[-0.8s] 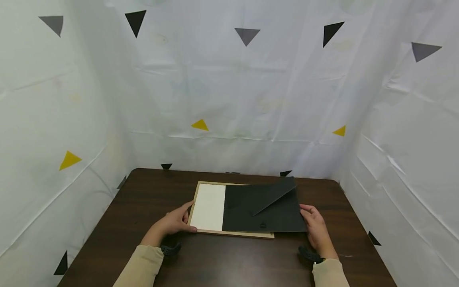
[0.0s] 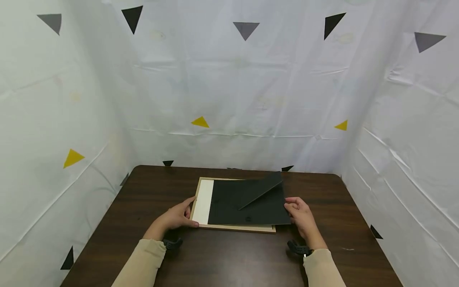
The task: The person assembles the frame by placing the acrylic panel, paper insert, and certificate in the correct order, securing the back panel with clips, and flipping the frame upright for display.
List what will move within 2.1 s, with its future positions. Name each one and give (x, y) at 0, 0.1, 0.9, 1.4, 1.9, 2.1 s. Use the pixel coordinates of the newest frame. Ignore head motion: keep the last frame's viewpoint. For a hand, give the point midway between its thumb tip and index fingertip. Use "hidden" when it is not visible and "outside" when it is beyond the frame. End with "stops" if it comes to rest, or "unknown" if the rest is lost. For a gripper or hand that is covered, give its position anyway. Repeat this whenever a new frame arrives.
black back panel with stand: (248, 203) (246, 202) (233, 202) stops
right hand: (284, 199) (282, 199) (269, 201) stops

